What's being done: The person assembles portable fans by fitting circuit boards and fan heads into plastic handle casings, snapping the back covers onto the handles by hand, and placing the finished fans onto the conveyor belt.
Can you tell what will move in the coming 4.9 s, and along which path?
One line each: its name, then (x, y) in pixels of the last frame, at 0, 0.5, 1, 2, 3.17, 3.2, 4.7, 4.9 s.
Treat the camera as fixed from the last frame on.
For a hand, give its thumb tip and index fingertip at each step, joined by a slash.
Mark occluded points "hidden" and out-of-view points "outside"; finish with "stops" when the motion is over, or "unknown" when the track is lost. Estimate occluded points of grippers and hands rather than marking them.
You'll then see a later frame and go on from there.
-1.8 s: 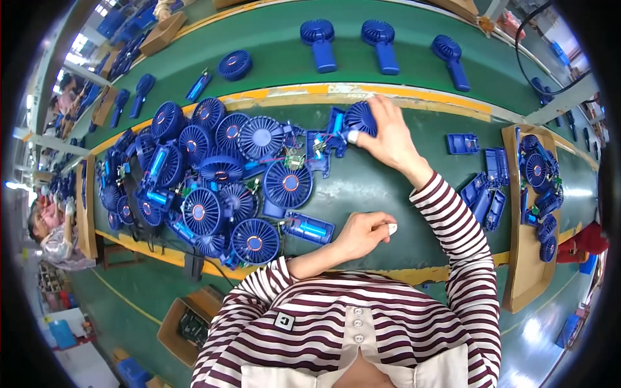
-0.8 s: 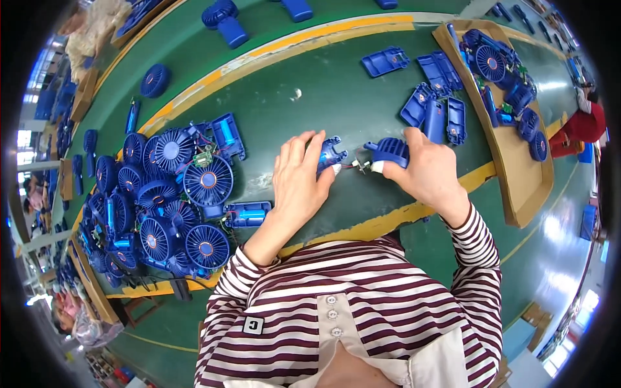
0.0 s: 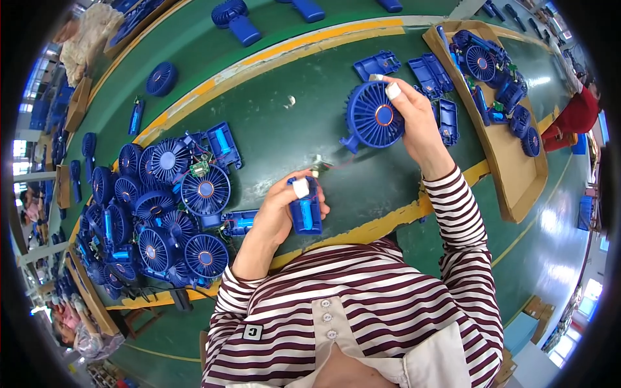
round blue fan head with copper ring: (376, 115) (373, 99) (346, 112) (303, 140) (285, 135) (285, 135) (284, 140) (280, 138)
blue handle casing with battery: (306, 207) (296, 211) (300, 203) (302, 205) (297, 198) stops
small green circuit board: (319, 165) (316, 172) (313, 203) (325, 207) (311, 202) (311, 201) (315, 192) (313, 192)
blue fan head wired to open battery handle: (152, 92) (152, 92) (152, 92) (152, 92) (152, 92) (152, 92) outside outside
left hand: (305, 184)/(316, 173) (292, 181)/(304, 186) (316, 205)/(311, 176) (306, 178)/(310, 180) (290, 169)/(298, 170) stops
right hand: (388, 90)/(376, 82) (391, 73)/(374, 71) (352, 81)/(338, 84) (298, 115)/(301, 104) (315, 177)/(313, 172) (314, 177)/(313, 172) (221, 28)/(228, 5) outside

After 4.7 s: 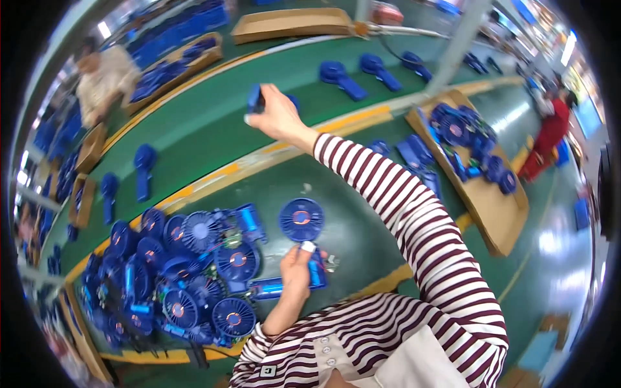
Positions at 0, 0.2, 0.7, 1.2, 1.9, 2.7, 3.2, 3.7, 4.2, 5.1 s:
round blue fan head with copper ring: (302, 219) (300, 217) (301, 217) (297, 218) (302, 219) (303, 218) (316, 221) stops
blue fan head wired to open battery handle: (269, 101) (352, 92) (499, 152) (471, 210) stops
right hand: (255, 117)/(260, 96) (354, 60)/(363, 51) (491, 128)/(501, 107) (411, 188)/(410, 175) (342, 263)/(338, 258) (335, 266)/(335, 262) (342, 264)/(339, 259) (352, 267)/(342, 263) (334, 244)/(333, 248) (337, 250)/(337, 246)

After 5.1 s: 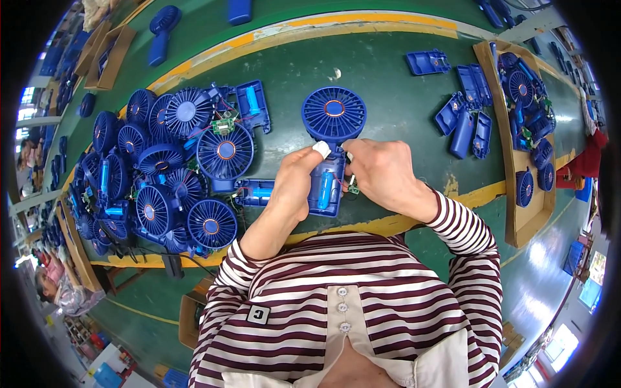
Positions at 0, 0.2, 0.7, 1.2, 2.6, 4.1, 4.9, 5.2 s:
blue handle casing with battery: (326, 185) (326, 185) (330, 188) (332, 186) (327, 186) (338, 183) stops
small green circuit board: (352, 185) (354, 185) (355, 188) (354, 185) (330, 181) (339, 153) (337, 164) (338, 164)
left hand: (322, 150)/(338, 154) (321, 148)/(338, 153) (333, 153)/(343, 158) (336, 153)/(343, 155) (326, 153)/(337, 150) (320, 144)/(331, 149) (322, 155)/(334, 156) (324, 155)/(337, 156)
right hand: (355, 161)/(357, 157) (359, 156)/(348, 147) (357, 161)/(348, 153) (359, 160)/(349, 155) (348, 180)/(346, 176) (357, 159)/(349, 148) (357, 168)/(349, 155) (359, 168)/(349, 156)

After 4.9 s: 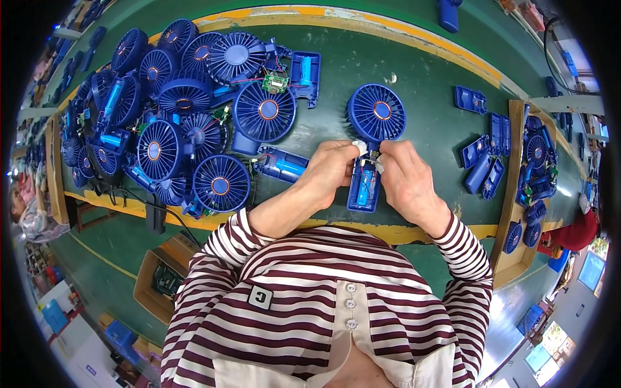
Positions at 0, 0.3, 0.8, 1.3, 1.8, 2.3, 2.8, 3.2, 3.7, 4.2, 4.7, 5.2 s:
left hand: (358, 148)/(367, 153) (359, 149)/(370, 154) (369, 166)/(377, 159) (368, 173)/(376, 156) (371, 182)/(377, 155) (367, 175)/(377, 156) (367, 169)/(375, 162) (363, 165)/(372, 160) (367, 154)/(374, 147) (366, 162)/(372, 146) (370, 160)/(374, 142) (366, 162)/(375, 141)
right hand: (387, 172)/(385, 157) (388, 172)/(385, 157) (383, 181)/(382, 163) (383, 182)/(382, 166) (384, 182)/(382, 162) (380, 184)/(380, 170) (383, 184)/(385, 173) (382, 178)/(384, 170) (399, 182)/(406, 152) (388, 164)/(387, 163) (380, 169)/(387, 180) (386, 166)/(401, 134)

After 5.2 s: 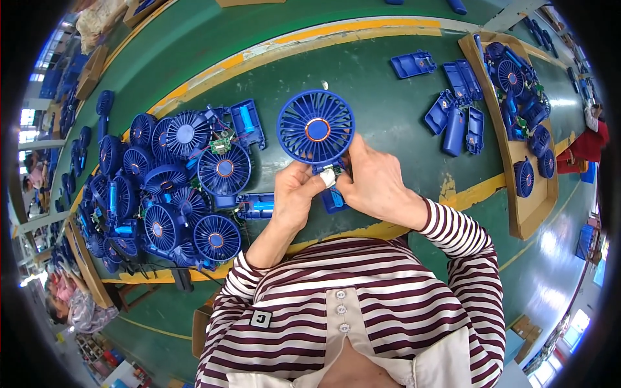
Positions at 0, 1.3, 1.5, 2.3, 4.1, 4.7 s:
round blue fan head with copper ring: (316, 127) (284, 119) (287, 118) (305, 124) (311, 118) (321, 118)
blue handle casing with battery: (333, 189) (327, 161) (330, 163) (330, 176) (335, 172) (345, 172)
small brown cardboard box: (250, 3) hidden hidden outside (457, 48) (94, 40)
bunch of blue handle covers: hidden hidden hidden outside (395, 96) hidden
left hand: (325, 176)/(328, 152) (314, 154)/(318, 140) (318, 155)/(318, 138) (322, 166)/(329, 155) (319, 161)/(324, 150) (341, 157)/(346, 146)
right hand: (346, 171)/(349, 135) (336, 176)/(338, 164) (335, 172)/(348, 139) outside (492, 124)/(483, 102) (115, 25)/(96, 16)

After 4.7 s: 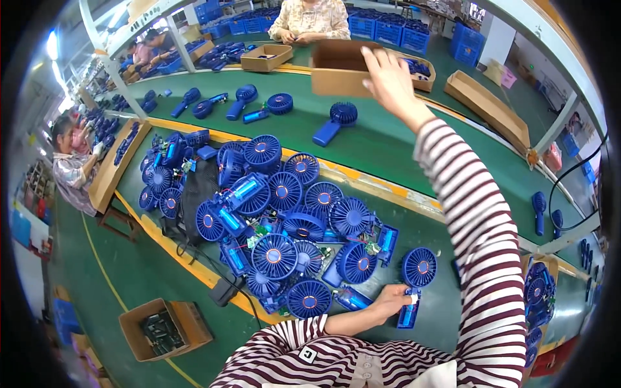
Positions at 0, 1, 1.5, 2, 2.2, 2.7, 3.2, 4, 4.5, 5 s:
small brown cardboard box: (347, 68) (393, 137) (393, 137) (393, 137) hidden hidden hidden hidden hidden hidden
blue plastic handle cover: hidden hidden hidden (430, 316) (432, 315) (420, 318) (412, 315) (410, 315) (415, 315) (417, 306)
left hand: (415, 298)/(420, 293) (403, 292)/(407, 292) (402, 293)/(407, 292) (407, 297)/(409, 297) (409, 301)/(412, 301) (408, 289)/(413, 297) (407, 287)/(414, 297) (412, 297)/(414, 298) (416, 301)/(420, 296) (417, 296)/(419, 284)
right hand: (371, 82)/(371, 57) (458, 284)/(465, 271) (459, 262)/(462, 251) (431, 332)/(449, 315) (430, 331)/(445, 313) (416, 331)/(433, 311) (407, 328)/(423, 310) (404, 327)/(423, 309) (407, 316)/(405, 310) (413, 307)/(411, 302)

